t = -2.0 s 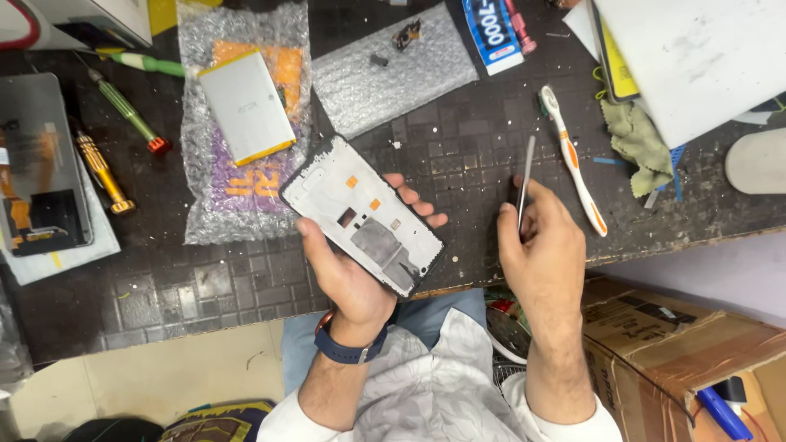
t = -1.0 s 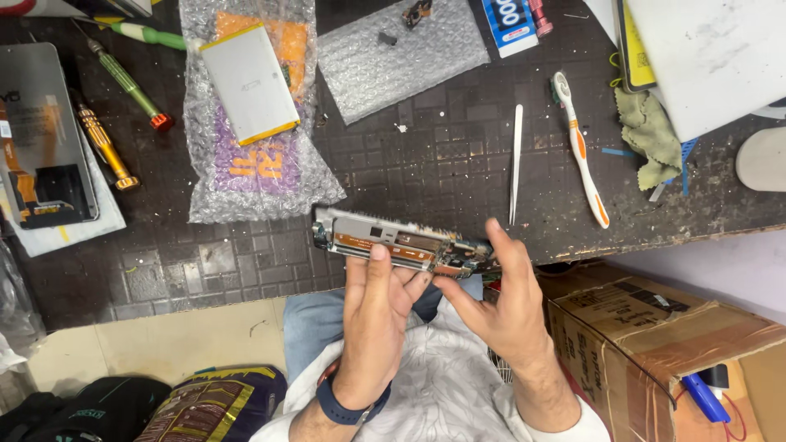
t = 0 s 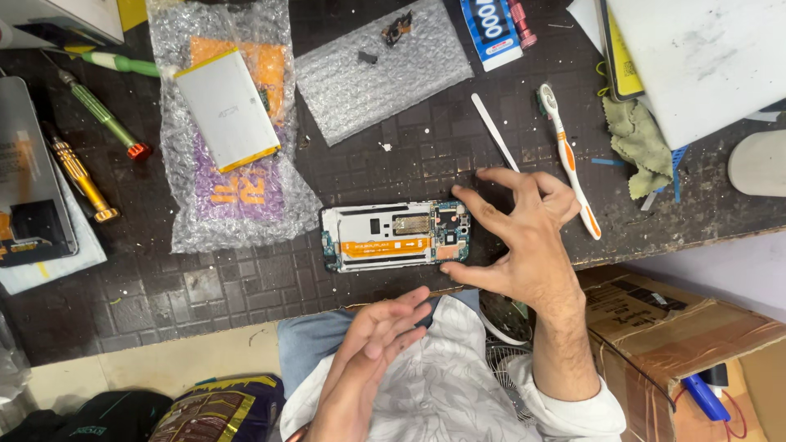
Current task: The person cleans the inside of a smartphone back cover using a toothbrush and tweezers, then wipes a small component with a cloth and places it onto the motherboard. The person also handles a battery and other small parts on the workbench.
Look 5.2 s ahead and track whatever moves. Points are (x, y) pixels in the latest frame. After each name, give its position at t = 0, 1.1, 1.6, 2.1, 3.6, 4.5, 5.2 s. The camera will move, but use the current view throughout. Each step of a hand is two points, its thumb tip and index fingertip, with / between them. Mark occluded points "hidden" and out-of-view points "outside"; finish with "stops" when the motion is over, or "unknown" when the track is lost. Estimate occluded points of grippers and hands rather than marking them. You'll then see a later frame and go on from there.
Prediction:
bubble wrap bag with purple and orange pack: (233, 133) (233, 133) (233, 133) (229, 154) (212, 157) stops
silver phone battery: (227, 109) (227, 109) (227, 109) (224, 117) (228, 127) stops
left hand: (375, 332)/(411, 307) (578, 416)/(594, 384) (341, 302)/(330, 282) (324, 276)/(286, 231) (425, 288)/(423, 268) (429, 300)/(436, 266) (431, 290)/(441, 266)
right hand: (445, 273)/(461, 195) (596, 324)/(622, 307) (527, 186)/(537, 163) (447, 272)/(456, 196) (459, 272)/(466, 260) stops

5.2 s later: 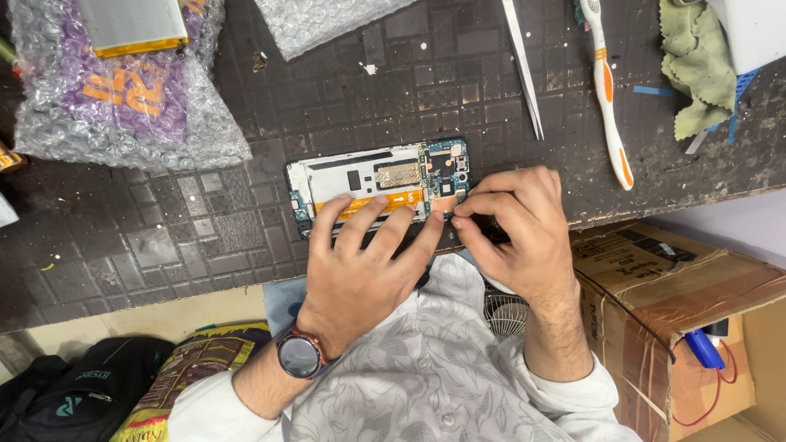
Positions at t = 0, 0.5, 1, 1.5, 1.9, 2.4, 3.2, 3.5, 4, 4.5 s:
metal tweezers: (523, 65) (523, 65) (523, 65) (523, 65) (521, 42) (509, 97) (494, 163) stops
left hand: (423, 244)/(435, 217) (422, 244)/(437, 217) (423, 244)/(444, 219) (422, 244)/(449, 218) stops
right hand: (456, 216)/(466, 209) (477, 212)/(483, 203) (506, 198)/(506, 192) (534, 116)/(547, 100) (538, 105)/(539, 72) (537, 194)/(524, 194) (472, 203)/(485, 196) stops

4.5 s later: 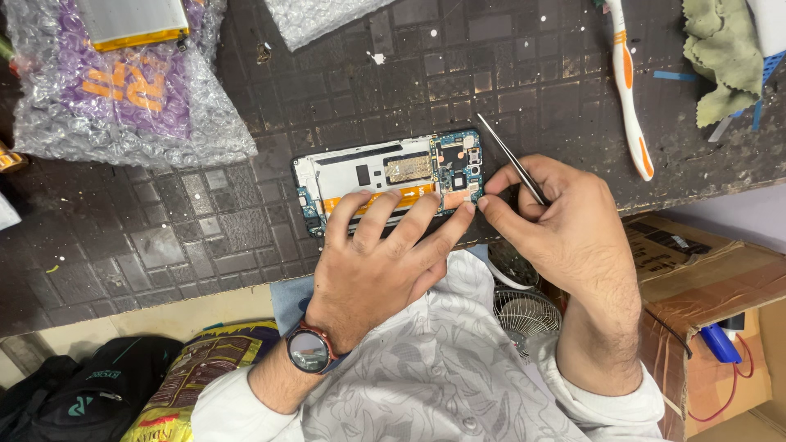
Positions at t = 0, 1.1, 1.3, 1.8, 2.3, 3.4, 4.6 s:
metal tweezers: (513, 161) (514, 163) (512, 162) (531, 149) (531, 151) (554, 253) (542, 266)
left hand: (442, 246)/(468, 210) (442, 251)/(466, 209) (442, 250)/(464, 210) (444, 246)/(452, 204) (443, 244)/(444, 208) (444, 245)/(449, 209) (447, 244)/(453, 207)
right hand: (488, 204)/(498, 195) (484, 201)/(494, 198) (485, 202)/(496, 200) (497, 192)/(507, 193) (505, 189)/(511, 191) (522, 235)/(556, 239) (509, 237)/(547, 252)

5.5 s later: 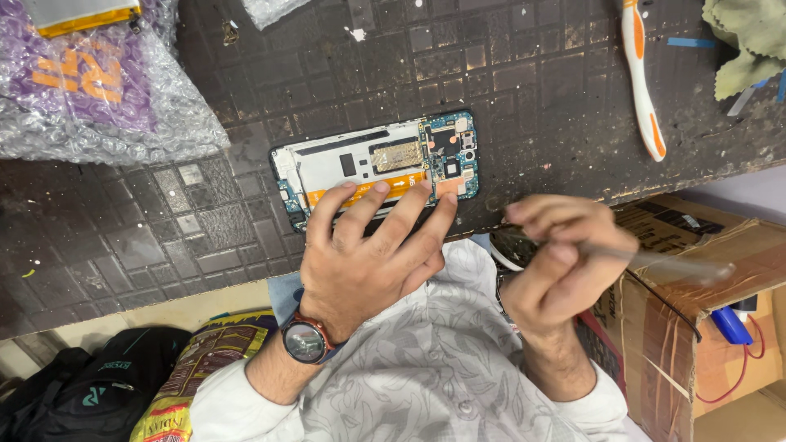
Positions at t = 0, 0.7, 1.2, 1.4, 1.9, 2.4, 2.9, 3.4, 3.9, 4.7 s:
opened smartphone chassis with motherboard: (375, 169) (375, 169) (378, 174) (377, 175) (378, 174) (382, 177) (381, 187) (393, 184) stops
metal tweezers: (632, 258) (535, 247) (487, 241) (454, 254) (435, 256) (487, 213) (550, 161) (564, 111) (535, 92) (532, 86)
left hand: (439, 237)/(447, 202) (440, 243)/(438, 195) (435, 238)/(424, 198) (443, 247)/(424, 200) (441, 252)/(422, 199) (431, 256)/(421, 212) (339, 250)/(272, 212) (332, 248)/(279, 222) (334, 246)/(279, 212) (218, 22)/outside
right hand: (538, 242)/(546, 231) (500, 221)/(463, 200) (512, 225)/(486, 194) (483, 228)/(458, 204) (477, 224)/(444, 205) (525, 210)/(530, 179) (548, 182)/(601, 118) (564, 158)/(602, 119) (570, 144)/(596, 112) (562, 142)/(590, 126)

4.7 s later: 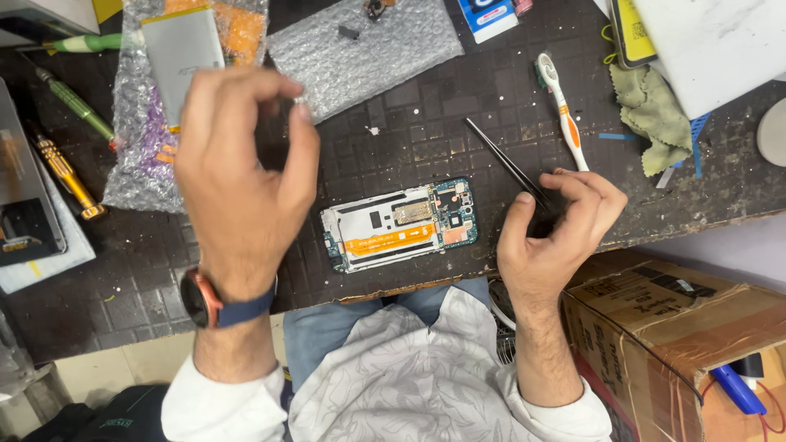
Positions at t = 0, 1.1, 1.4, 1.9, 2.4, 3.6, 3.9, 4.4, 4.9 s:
black speaker module: (378, 6) (378, 6) (378, 6) (378, 6) (377, 20) (394, 72) (395, 72) (379, 77) (364, 70)
flat bubble wrap pouch: (366, 53) (366, 53) (366, 53) (366, 53) (363, 59) (350, 95) stops
left hand: (294, 113)/(285, 99) (326, 243)/(289, 208) (332, 247)/(270, 221) (320, 268)/(257, 255) (319, 46)/outside (330, 65)/(324, 47) (318, 89)/(311, 82) (369, 107)/(351, 53) (363, 91)/(349, 53)
right hand: (529, 198)/(547, 185) (523, 197)/(535, 189) (507, 200)/(527, 182) (414, 22)/outside (401, 25)/(404, 8) (418, 62)/(423, 53) (416, 66)/(419, 49) (398, 68)/(393, 52) (399, 80)/(394, 47)

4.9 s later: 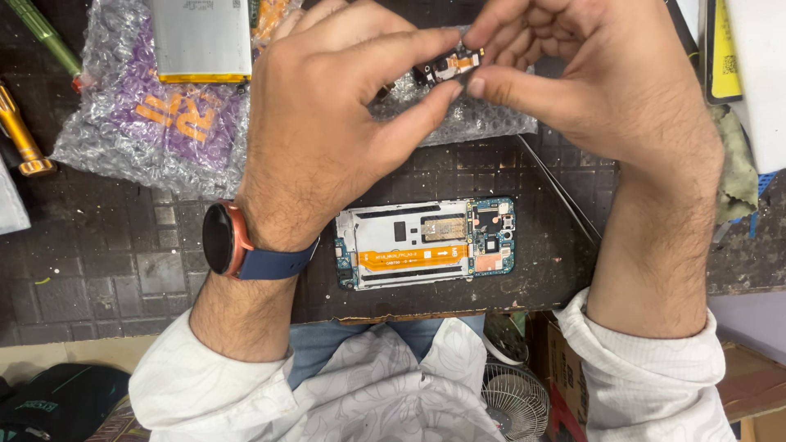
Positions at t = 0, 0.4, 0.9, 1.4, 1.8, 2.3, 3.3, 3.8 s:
black speaker module: (447, 66) (442, 61) (447, 56) (452, 31) (467, 75) (501, 24) (486, 15) (486, 15)
small camera module: (380, 91) (380, 91) (380, 91) hidden hidden hidden (386, 92) (394, 80)
small orange flex cable: (461, 63) (464, 70) (468, 78) (472, 87) stops
left hand: (440, 91)/(441, 41) (436, 85)/(435, 39) (436, 77)/(439, 32) (417, 35)/(440, 43) (442, 79)/(447, 73) (417, 69)/(389, 27) (389, 99)/(385, 73) (383, 103)/(404, 91)
right hand: (478, 87)/(483, 46) (477, 72)/(492, 61) (540, 24)/(545, 7) (495, 90)/(482, 54) (494, 90)/(504, 60) (530, 28)/(533, 25) (541, 12)/(557, 25) outside/(588, 34)

